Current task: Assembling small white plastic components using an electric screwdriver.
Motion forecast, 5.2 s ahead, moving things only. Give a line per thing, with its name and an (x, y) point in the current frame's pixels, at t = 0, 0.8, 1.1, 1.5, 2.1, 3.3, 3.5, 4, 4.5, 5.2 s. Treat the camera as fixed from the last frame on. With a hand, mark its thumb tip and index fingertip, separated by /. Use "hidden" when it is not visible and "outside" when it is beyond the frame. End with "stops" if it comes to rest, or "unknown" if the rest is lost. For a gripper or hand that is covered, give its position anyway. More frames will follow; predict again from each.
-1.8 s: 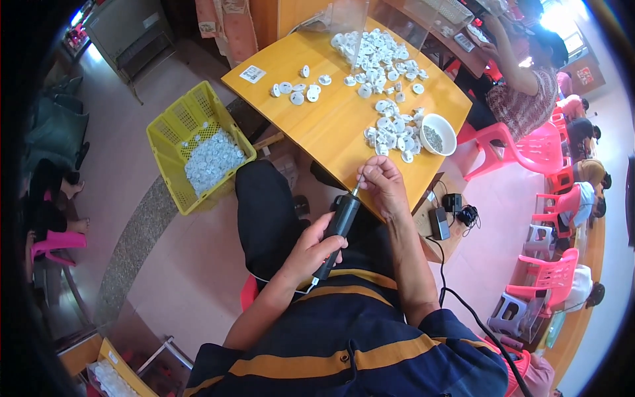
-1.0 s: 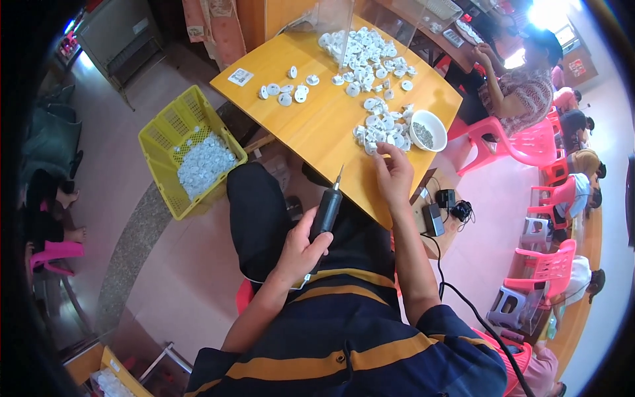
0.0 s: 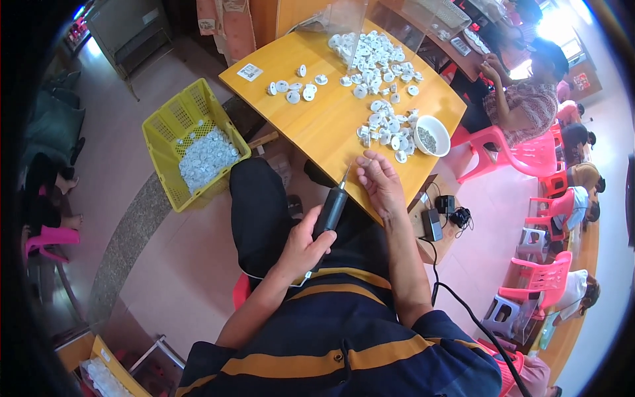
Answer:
black electric screwdriver: (328, 218) (326, 217) (329, 217) (331, 220) (330, 219) (327, 221) (327, 221) (324, 227) stops
white round plastic component: (377, 158) (368, 169) (364, 167) (359, 169) (356, 168) (354, 171) stops
right hand: (377, 159)/(366, 152) (362, 164)/(358, 160) (360, 168)/(358, 159) (355, 169)/(352, 160) (355, 170)/(351, 161) (353, 172)/(350, 163) stops

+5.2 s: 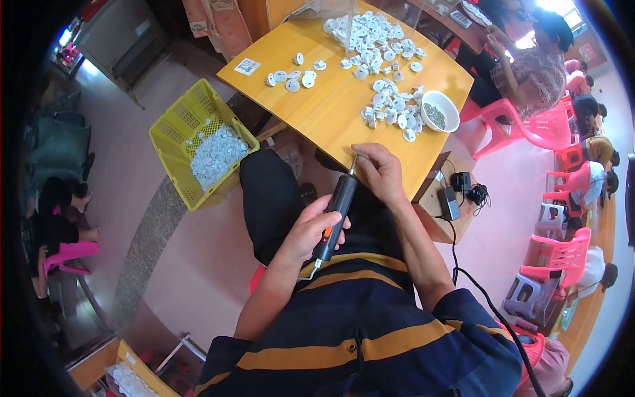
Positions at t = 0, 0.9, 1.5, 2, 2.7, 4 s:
black electric screwdriver: (335, 215) (336, 212) (318, 200) (319, 201) (320, 203) (336, 211)
white round plastic component: (360, 156) (360, 154) (338, 108) (320, 73) stops
left hand: (338, 214)/(346, 205) (337, 210)/(344, 203) (312, 197)/(333, 187) (317, 200)/(328, 187) (322, 204)/(329, 193) (345, 221)/(346, 199)
right hand: (361, 158)/(355, 148) (359, 157)/(353, 148) (345, 129)/(340, 119) (369, 94)/(371, 79) (430, 110)/(430, 109) (373, 138)/(376, 134)

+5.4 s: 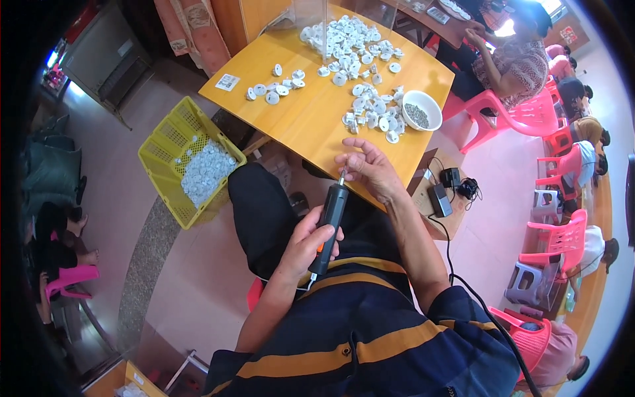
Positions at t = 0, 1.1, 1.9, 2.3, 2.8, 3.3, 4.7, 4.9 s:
white round plastic component: (392, 137) (372, 147) (364, 151) (360, 152) (352, 155) (349, 158) stops
right hand: (350, 158)/(344, 148) (386, 140)/(369, 137) (362, 146)/(357, 142) (360, 151)/(353, 144) (350, 155)/(348, 146) (348, 159)/(344, 151) (345, 161)/(342, 154) (344, 163)/(341, 155)

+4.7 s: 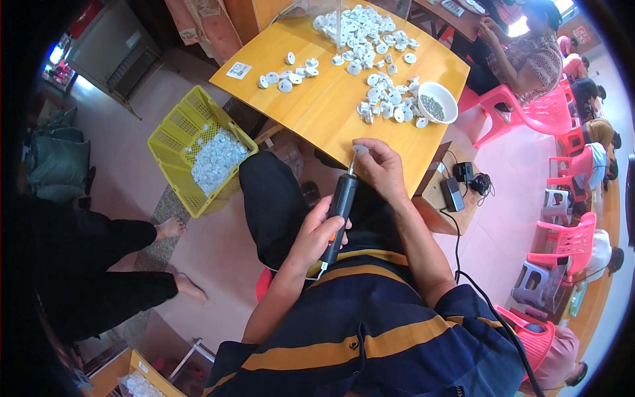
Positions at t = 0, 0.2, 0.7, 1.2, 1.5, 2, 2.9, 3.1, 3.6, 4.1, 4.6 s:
black electric screwdriver: (338, 215) (337, 216) (337, 215) (336, 216) (337, 216) (338, 212) (336, 216) (337, 216) (328, 209) stops
white round plastic component: (360, 150) (359, 151) (356, 151) (354, 151) (357, 151) (357, 147) (354, 150) (354, 150) (342, 126) (321, 48) (321, 48)
left hand: (341, 218)/(346, 201) (338, 218)/(345, 201) (337, 216)/(345, 201) (337, 216)/(344, 201) (340, 214)/(346, 203) (340, 212)/(346, 202) (338, 213)/(345, 203) (337, 212)/(346, 201) (329, 207)/(337, 198) stops
right hand: (359, 151)/(355, 144) (357, 153)/(354, 145) (355, 153)/(351, 146) (354, 154)/(350, 147) (355, 153)/(351, 146) (355, 150)/(351, 141) (352, 153)/(348, 145) (352, 151)/(348, 144) (344, 127)/(341, 119) (417, 94)/(415, 90) (425, 101)/(426, 101)

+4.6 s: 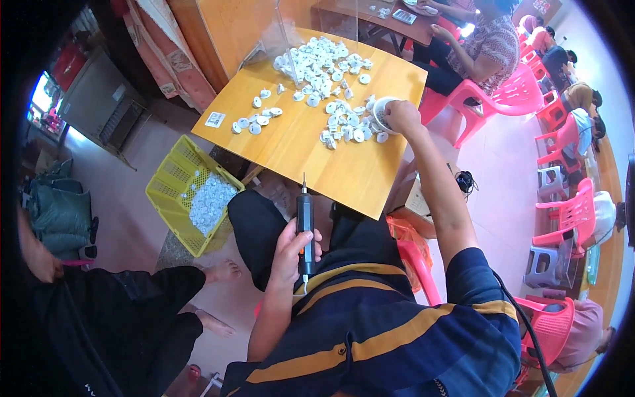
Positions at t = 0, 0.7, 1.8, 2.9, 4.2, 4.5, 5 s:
white round plastic component: hidden hidden (329, 144) (331, 148) (339, 156) (351, 140) (361, 137)
left hand: (309, 232)/(312, 223) (316, 235)/(317, 225) (323, 239)/(320, 218) (317, 235)/(318, 218) stops
right hand: (388, 116)/(389, 115) (367, 128)/(371, 130) (328, 174)/(327, 170) (338, 151)/(339, 147) (337, 153)/(338, 149) (348, 142)/(344, 133) (358, 139)/(356, 127)

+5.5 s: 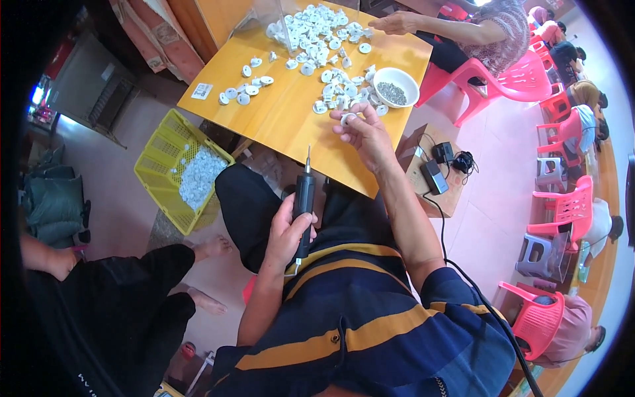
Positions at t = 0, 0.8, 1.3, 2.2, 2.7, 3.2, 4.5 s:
white round plastic component: (348, 120) (352, 129) hidden hidden hidden (334, 139) (325, 151)
white bowl of screws: (396, 87) (396, 87) (396, 87) (418, 97) (387, 84) stops
right hand: (349, 116)/(351, 112) (348, 128)/(342, 120) (421, 91)/(427, 100) (437, 106)/(433, 113) (427, 93)/(419, 96) (334, 136)/(325, 136) (324, 151)/(317, 145)

